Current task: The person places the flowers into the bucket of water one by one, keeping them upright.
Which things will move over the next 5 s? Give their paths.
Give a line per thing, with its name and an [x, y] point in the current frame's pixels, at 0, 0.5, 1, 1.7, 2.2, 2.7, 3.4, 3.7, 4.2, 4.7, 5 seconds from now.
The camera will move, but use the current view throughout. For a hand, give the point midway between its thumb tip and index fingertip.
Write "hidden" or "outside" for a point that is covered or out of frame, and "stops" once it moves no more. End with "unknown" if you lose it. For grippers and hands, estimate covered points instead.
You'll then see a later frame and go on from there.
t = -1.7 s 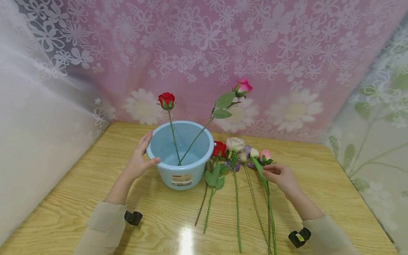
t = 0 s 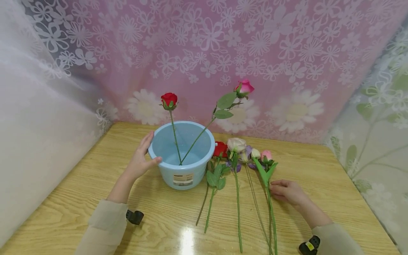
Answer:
light pink rose: [268, 184] [268, 182] [268, 181] [270, 179] [274, 176] [276, 169] [275, 165] [275, 160] [267, 154] [256, 139] [251, 131]
right hand: [274, 185] [272, 186] [272, 186] [275, 181] [279, 177] [281, 172] [282, 165] [282, 162] [273, 154] [261, 143] [255, 137]

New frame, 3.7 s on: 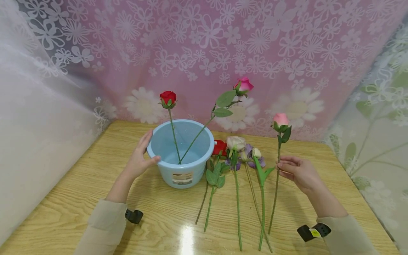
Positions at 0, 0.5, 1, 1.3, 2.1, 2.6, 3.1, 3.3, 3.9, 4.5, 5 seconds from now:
light pink rose: [279, 163] [269, 154] [257, 140] [252, 133] [252, 110] [257, 91] [241, 84] [230, 87] [206, 104] [194, 114] [189, 119]
right hand: [282, 161] [272, 153] [260, 142] [255, 136] [254, 114] [256, 98] [238, 95] [228, 99] [208, 115] [198, 126] [194, 132]

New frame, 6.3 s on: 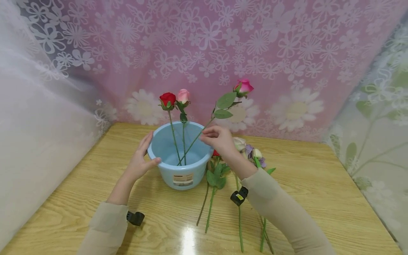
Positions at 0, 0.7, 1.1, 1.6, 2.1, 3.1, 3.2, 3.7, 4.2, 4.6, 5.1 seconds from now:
right hand: [206, 135] [224, 139] [237, 144] [252, 152] [263, 164] [276, 191] [275, 192] [270, 192] [268, 192] stops

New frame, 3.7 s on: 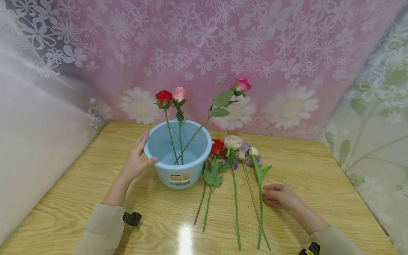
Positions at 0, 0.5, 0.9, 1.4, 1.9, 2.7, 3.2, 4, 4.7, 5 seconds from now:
white tulip: [261, 190] [261, 190] [261, 191] [261, 191] [262, 189] [267, 180] [269, 170] [250, 151] [224, 129] [220, 118]
right hand: [267, 189] [264, 190] [264, 189] [264, 189] [265, 187] [270, 178] [271, 171] [252, 154] [228, 132] [223, 122]

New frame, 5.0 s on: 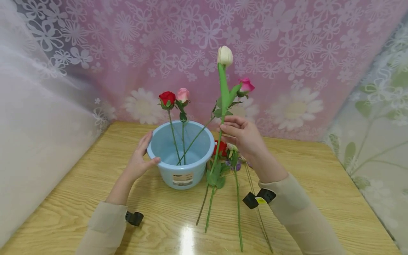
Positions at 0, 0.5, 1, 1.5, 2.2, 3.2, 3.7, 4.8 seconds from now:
white tulip: [222, 118] [222, 101] [220, 90] [207, 106] [193, 117] [182, 128] [180, 130] [170, 135]
right hand: [226, 123] [224, 106] [219, 100] [208, 115] [197, 128] [188, 140] [187, 141] [223, 136]

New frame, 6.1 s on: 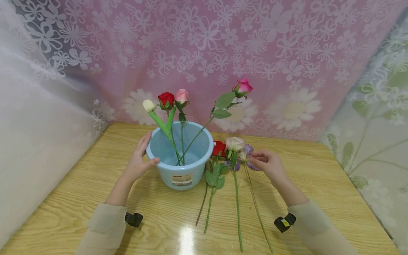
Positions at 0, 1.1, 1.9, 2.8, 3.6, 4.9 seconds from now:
purple iris: [251, 182] [251, 182] [249, 181] [249, 181] [251, 178] [254, 166]
right hand: [254, 157] [254, 173] [253, 178] [255, 178] [257, 174] [261, 161]

